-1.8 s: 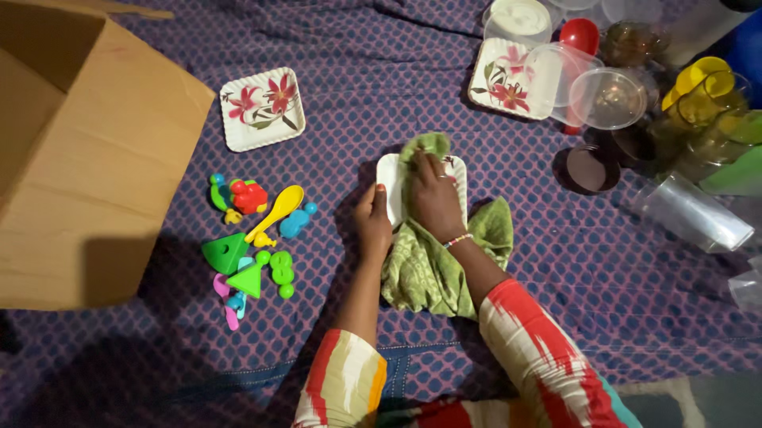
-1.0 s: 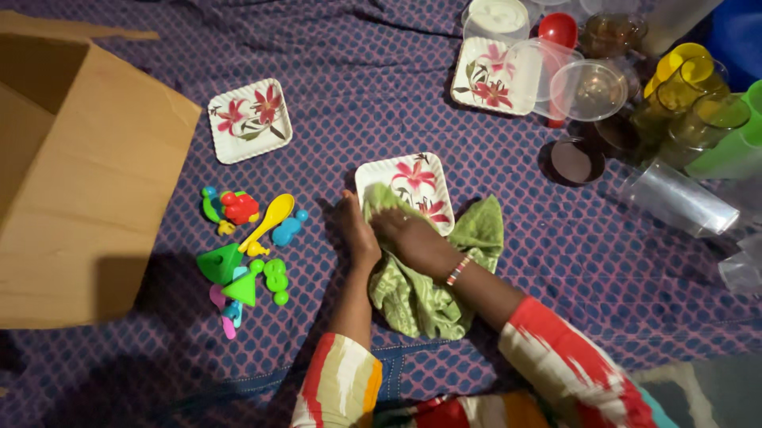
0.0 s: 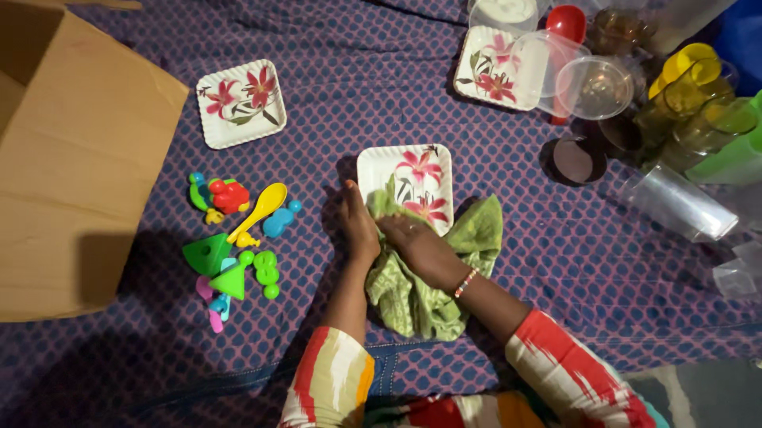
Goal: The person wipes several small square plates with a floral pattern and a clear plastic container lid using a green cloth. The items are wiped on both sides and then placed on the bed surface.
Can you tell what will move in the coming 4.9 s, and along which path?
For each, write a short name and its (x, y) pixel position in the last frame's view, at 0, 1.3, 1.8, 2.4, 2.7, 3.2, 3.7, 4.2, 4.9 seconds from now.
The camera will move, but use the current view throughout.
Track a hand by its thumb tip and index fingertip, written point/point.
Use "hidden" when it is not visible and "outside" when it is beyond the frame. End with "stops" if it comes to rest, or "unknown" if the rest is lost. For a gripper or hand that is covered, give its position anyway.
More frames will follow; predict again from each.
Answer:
left hand: (349, 183)/(370, 188) (359, 187)/(370, 205) (354, 189)/(367, 202) (363, 190)/(373, 200) (364, 193)/(372, 199) (360, 191)/(368, 205) (359, 191)/(371, 201) (360, 196)/(365, 199) (361, 194)/(368, 195)
right hand: (397, 245)/(381, 221) (411, 221)/(422, 193) (381, 246)/(367, 231) (408, 213)/(416, 181) (385, 237)/(375, 209) (396, 211)/(387, 179) (385, 243)/(371, 227) (400, 201)/(399, 175) (420, 232)/(427, 196)

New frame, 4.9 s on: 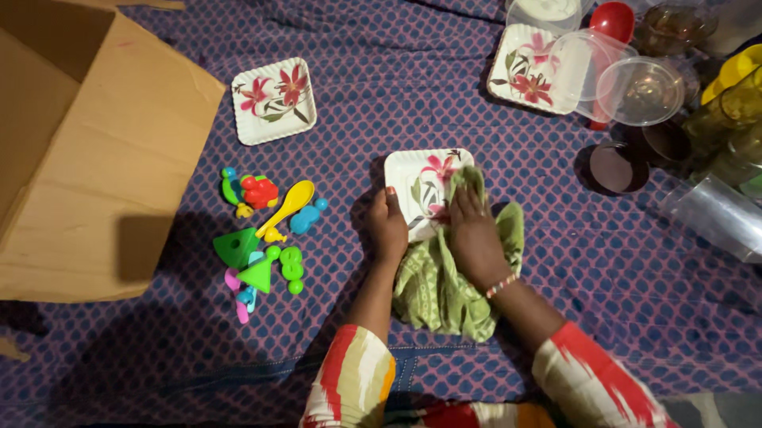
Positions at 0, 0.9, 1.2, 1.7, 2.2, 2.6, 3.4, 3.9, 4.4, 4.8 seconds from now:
green patterned cloth: (445, 273) (442, 288) (444, 281) (446, 281) (448, 281) (456, 268) (469, 262) (457, 270) (459, 282) (458, 280)
square white floral plate: (430, 194) (431, 191) (433, 193) (433, 190) (426, 189) (434, 175) (452, 194) (433, 183) (447, 194) (443, 200)
left hand: (391, 189)/(397, 190) (388, 188)/(399, 198) (393, 190)/(398, 190) (389, 189)/(403, 194) (383, 183)/(393, 199) (389, 188)/(389, 177) (436, 213)/(414, 197) (413, 194)/(412, 194) (392, 195)/(409, 188) (391, 193)/(405, 213)
right hand: (448, 229)/(457, 193) (412, 233)/(403, 207) (409, 208)/(401, 181) (412, 219)/(400, 190) (440, 243)/(429, 229) (472, 213)/(473, 203) (521, 186)/(527, 167) (464, 203)/(468, 172) (417, 203)/(416, 172) (449, 189)/(451, 164)

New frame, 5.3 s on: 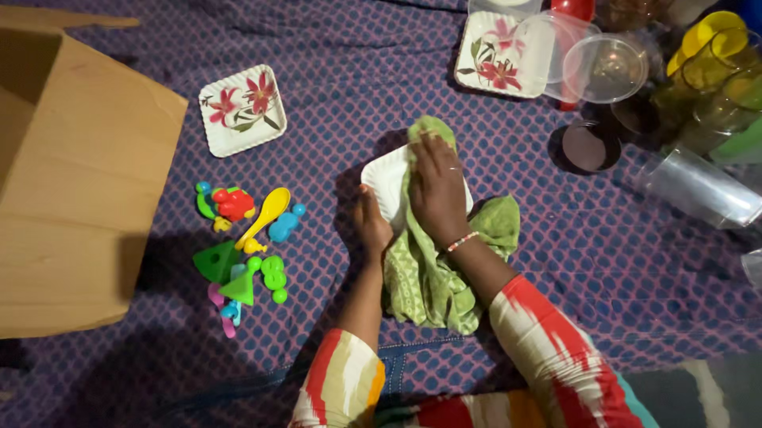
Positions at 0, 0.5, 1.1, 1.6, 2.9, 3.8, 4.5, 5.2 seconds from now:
square white floral plate: (416, 190) (412, 179) (408, 186) (405, 178) (401, 190) (417, 183) (408, 182) (416, 182)
left hand: (367, 196)/(377, 209) (354, 183)/(380, 171) (362, 182)/(376, 198) (355, 183)/(369, 173) (354, 186)/(373, 179) (369, 185)/(390, 190) (368, 182)/(384, 203) (368, 183)/(388, 196)
right hand: (416, 172)/(417, 142) (390, 226)/(374, 202) (416, 169)/(416, 148) (394, 231)/(403, 186) (420, 213)/(426, 184) (380, 186)/(381, 161) (451, 182)/(442, 158) (405, 214)/(397, 189)

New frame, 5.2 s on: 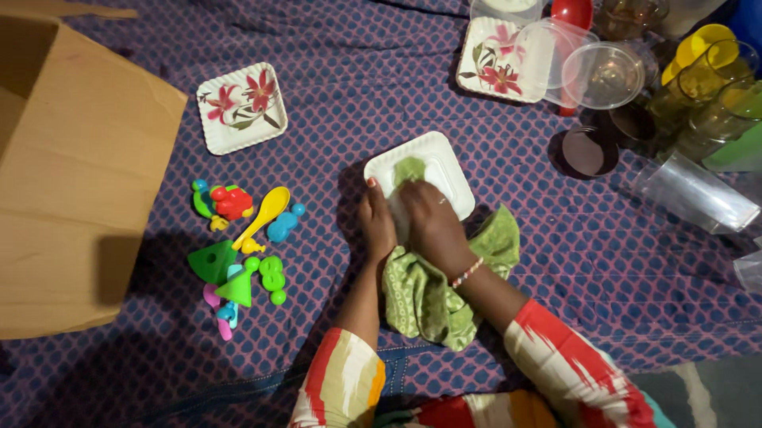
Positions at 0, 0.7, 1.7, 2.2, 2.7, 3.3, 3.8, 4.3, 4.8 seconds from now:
square white floral plate: (420, 185) (421, 156) (412, 188) (417, 186) (348, 165) (241, 112) (243, 113) (240, 114) (237, 107)
left hand: (371, 185)/(392, 199) (323, 183)/(364, 155) (377, 186)/(377, 162) (387, 188)/(384, 167) (322, 186)/(316, 182) (249, 134)/(242, 139) (256, 136)/(257, 143) (273, 131)/(286, 147) (461, 86)/(444, 90)
right hand: (410, 217)/(403, 192) (452, 198)/(454, 189) (397, 210)/(424, 169) (381, 234)/(387, 194) (393, 209)/(409, 222) (396, 213)/(412, 223) (396, 209)/(412, 221) (399, 207)/(409, 211) (406, 212)/(415, 211)

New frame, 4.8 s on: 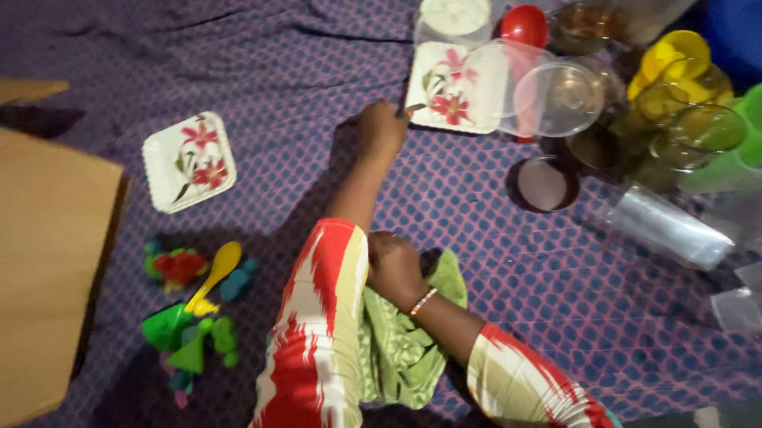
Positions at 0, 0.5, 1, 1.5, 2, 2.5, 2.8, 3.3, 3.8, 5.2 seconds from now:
green patterned cloth: (402, 339) (408, 335) (404, 335) (392, 331) (374, 342) (371, 331) (372, 327) (375, 335) (366, 342) (378, 326)
square white floral plate: (455, 88) (461, 89) (398, 134) (313, 237) (368, 238) (362, 239) (361, 240) (362, 241) (361, 240) (356, 240)
left hand: (413, 112)/(397, 117) (424, 111)/(410, 116) (356, 135)/(362, 132) (257, 255)/(263, 240) (309, 233)/(321, 227) (296, 238)/(316, 228) (292, 235)/(319, 232) (288, 237)/(313, 225) (282, 240)/(311, 228) (293, 238)/(319, 235)
right hand: (356, 256)/(366, 253) (364, 255)/(370, 246) (363, 248)/(374, 248) (437, 264)/(427, 249) (349, 242)/(347, 237) (341, 261)/(332, 230) (329, 263)/(325, 226) (323, 282)/(320, 239) (305, 311)/(306, 262) (341, 278)/(365, 228)

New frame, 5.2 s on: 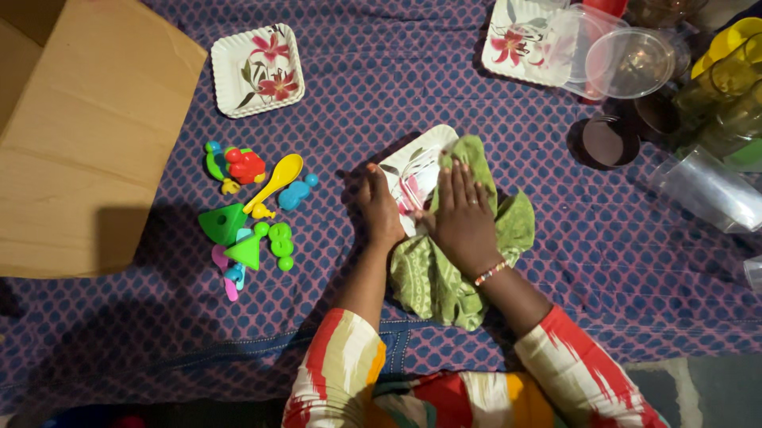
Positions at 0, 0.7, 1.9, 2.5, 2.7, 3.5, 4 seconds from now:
right hand: (417, 212)/(448, 167) (405, 250)/(407, 238) (422, 246)/(401, 219) (451, 220)/(460, 194) (436, 212)/(454, 174) (426, 227)/(446, 190) (386, 238)/(395, 184)

